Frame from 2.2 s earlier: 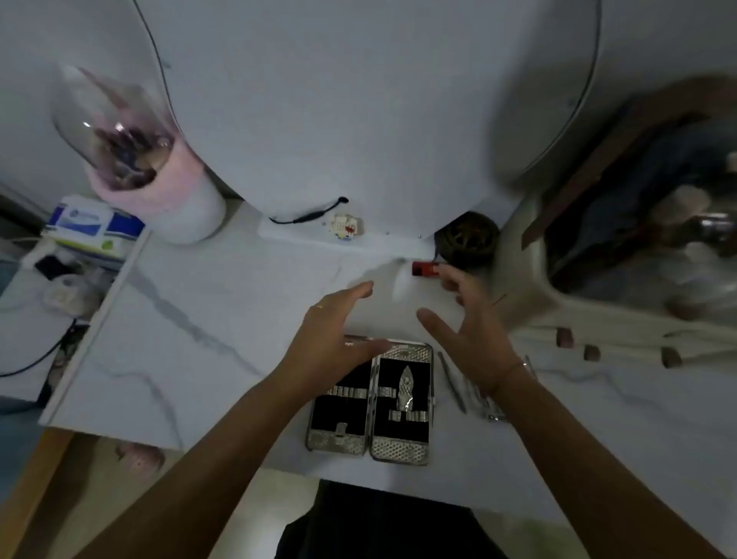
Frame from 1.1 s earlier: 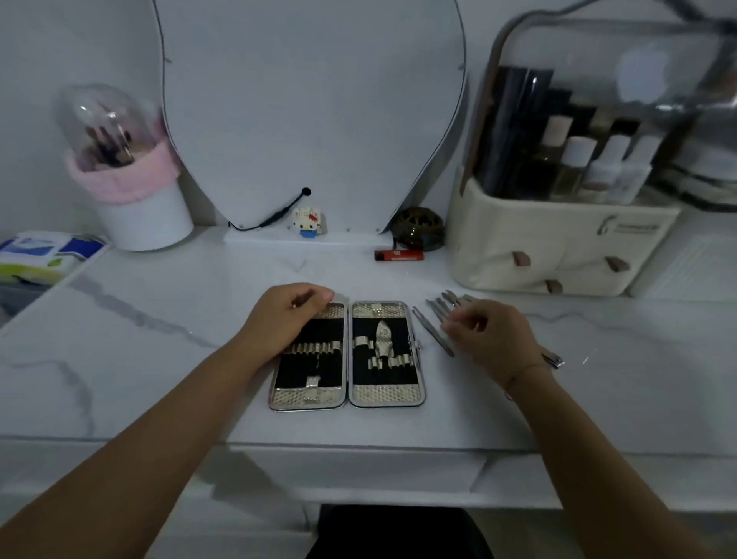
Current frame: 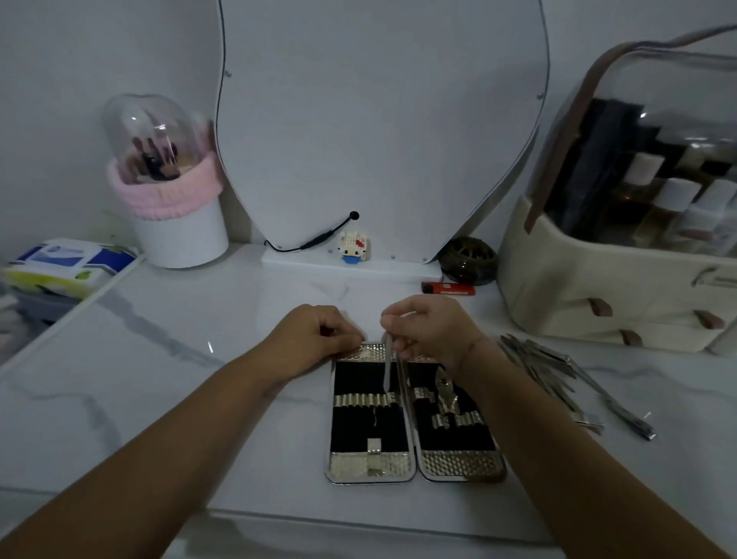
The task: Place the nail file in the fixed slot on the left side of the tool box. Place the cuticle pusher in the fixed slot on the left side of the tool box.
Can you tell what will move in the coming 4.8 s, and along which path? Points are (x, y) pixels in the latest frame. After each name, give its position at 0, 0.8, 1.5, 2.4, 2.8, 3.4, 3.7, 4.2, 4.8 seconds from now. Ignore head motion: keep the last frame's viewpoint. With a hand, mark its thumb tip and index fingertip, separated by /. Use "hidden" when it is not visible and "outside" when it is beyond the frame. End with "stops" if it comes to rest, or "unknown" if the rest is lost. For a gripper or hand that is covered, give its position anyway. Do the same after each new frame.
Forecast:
pointed flat metal nail file: (388, 363) (372, 384) (372, 392) stops
flat steel cuticle pusher: hidden hidden hidden hidden (504, 367) (385, 349) (354, 362) (350, 393) (350, 401)
left hand: (361, 339)/(364, 340) (358, 339)/(358, 338) (357, 338)/(359, 338) (359, 339)/(360, 341) (360, 338)/(361, 342) (351, 340)/(353, 339) (354, 338)/(340, 339) stops
right hand: (383, 320)/(385, 319) (365, 342)/(369, 338) (365, 356)/(369, 352) (494, 351)/(505, 356) (500, 342)/(503, 354) (386, 318)/(383, 311) (357, 328)/(357, 322) (347, 343)/(353, 351) (477, 338)/(476, 339)

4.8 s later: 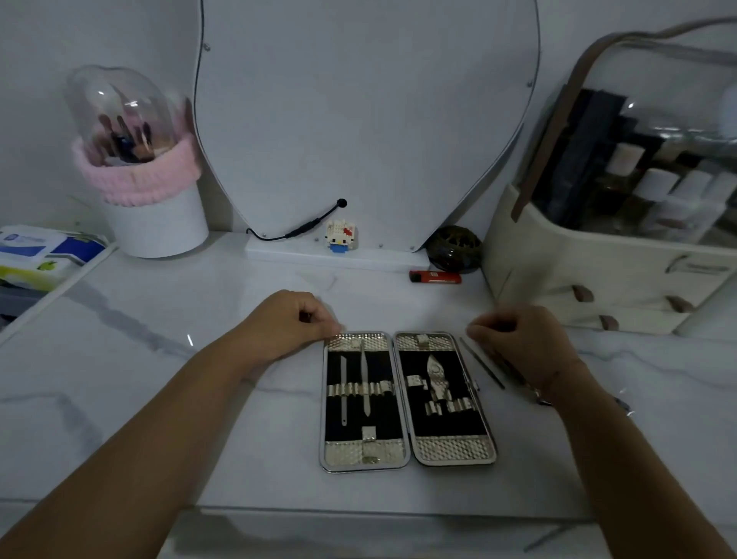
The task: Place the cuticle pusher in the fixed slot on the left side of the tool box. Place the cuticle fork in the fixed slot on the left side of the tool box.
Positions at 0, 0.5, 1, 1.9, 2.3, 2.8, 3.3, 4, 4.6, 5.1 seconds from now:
slim steel cuticle fork: (483, 363) (468, 345) (451, 323) (338, 380) (337, 390) stops
right hand: (467, 325)/(466, 326) (463, 346)/(468, 353) (440, 301)/(440, 313) (333, 323)/(341, 339) (345, 321)/(340, 330) (476, 344)/(486, 344) (471, 338)/(478, 336) (469, 334)/(482, 338) (483, 350)/(498, 353) (487, 345)/(493, 346)

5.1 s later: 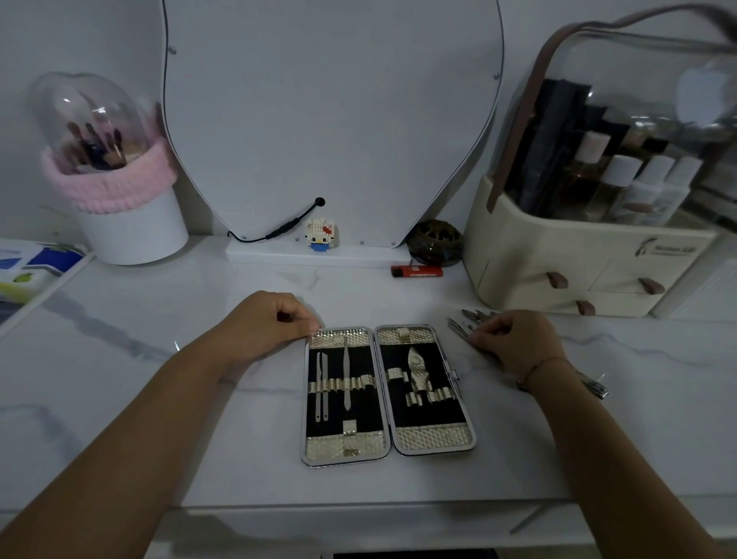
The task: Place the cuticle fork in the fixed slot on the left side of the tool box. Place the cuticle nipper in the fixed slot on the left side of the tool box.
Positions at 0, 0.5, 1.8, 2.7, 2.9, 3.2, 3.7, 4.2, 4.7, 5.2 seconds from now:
slim steel cuticle trimmer: (485, 345) (427, 317) (334, 358) (333, 386) stops
flat steel cuticle stick: hidden hidden (472, 344) (472, 344) (472, 344) (472, 344) (472, 344) (472, 344) (472, 342) (404, 339)
right hand: (468, 335)/(473, 336) (424, 310)/(419, 287) (333, 326)/(327, 319) (350, 333)/(342, 326) (349, 332)/(339, 328) (352, 329)/(343, 323) (454, 331)/(461, 329) (453, 325)/(461, 328) (458, 321)/(465, 334) (393, 306)/(390, 295)

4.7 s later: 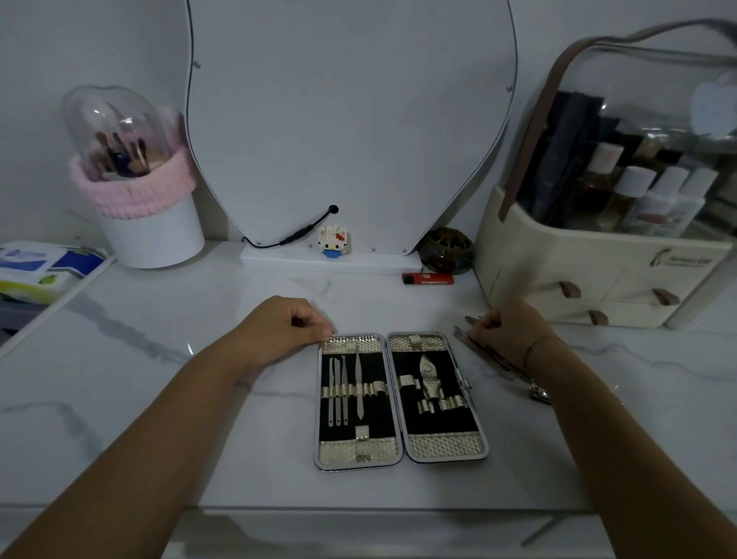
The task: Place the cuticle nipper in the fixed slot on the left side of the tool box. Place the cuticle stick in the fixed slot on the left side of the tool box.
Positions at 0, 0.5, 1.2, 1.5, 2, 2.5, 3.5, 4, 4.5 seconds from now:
flat steel cuticle stick: (484, 350) (416, 346) (360, 350) (351, 355) (351, 373) (352, 397) stops
double-ended steel cuticle shovel: hidden hidden (482, 350) (482, 350) (482, 350) (482, 350) (480, 352) (481, 350) (342, 337)
right hand: (469, 329)/(476, 342) (405, 312)/(403, 302) (363, 314)/(361, 310) (356, 319)/(354, 317) (351, 324)/(350, 333) (346, 344)/(341, 350) (456, 340)/(468, 341) (458, 336)/(476, 339) (340, 320)/(336, 305)

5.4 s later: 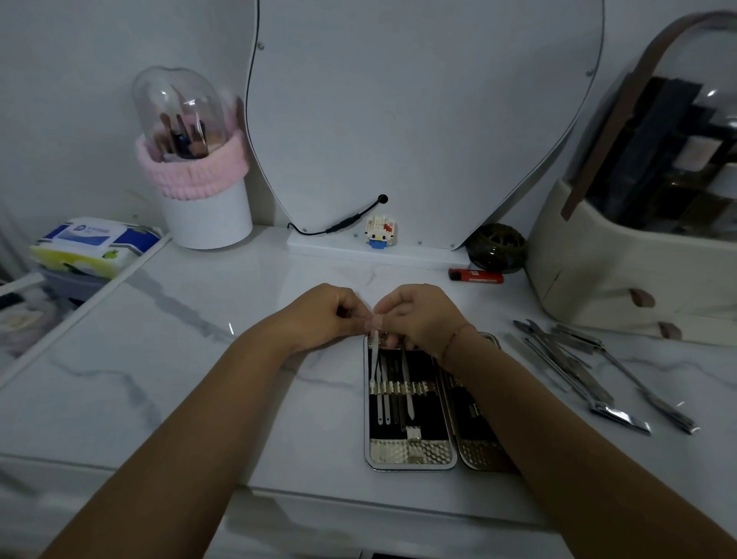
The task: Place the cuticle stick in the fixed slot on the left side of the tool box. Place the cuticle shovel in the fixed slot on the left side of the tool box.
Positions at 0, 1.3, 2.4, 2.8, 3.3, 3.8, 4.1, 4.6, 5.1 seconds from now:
double-ended steel cuticle shovel: (374, 352) (420, 354) (422, 389) stops
thin steel needle tool: hidden hidden hidden (552, 365) (543, 344) (414, 347) (411, 350) (413, 361) (414, 382)
right hand: (370, 322)/(378, 314) (416, 318)/(417, 316) (535, 327)/(540, 331) (526, 352)/(536, 356) (525, 319)/(537, 338) (408, 311)/(405, 302) (404, 312)/(407, 304) (413, 309)/(408, 322) (405, 312)/(402, 338)

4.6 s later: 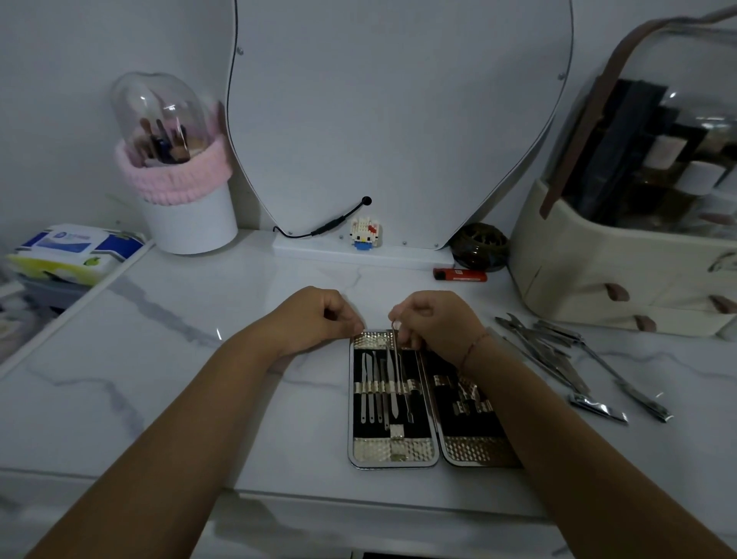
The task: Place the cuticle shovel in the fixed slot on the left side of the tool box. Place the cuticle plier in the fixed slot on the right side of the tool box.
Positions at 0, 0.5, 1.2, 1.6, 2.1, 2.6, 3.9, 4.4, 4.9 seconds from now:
thin steel needle tool: (398, 360) (399, 380) (399, 391) stops
steel tweezer-style cuticle plier: (512, 351) (512, 351) (512, 351) (512, 351) (509, 351) (390, 340) (418, 353) (460, 367) (459, 386)
right hand: (397, 308)/(392, 321) (388, 312)/(386, 337) (506, 325)/(509, 328) (508, 338)/(513, 344) (509, 337)/(521, 356) (387, 310)/(386, 302) (410, 311)/(414, 313) (452, 326)/(456, 324) (442, 347)/(447, 345)

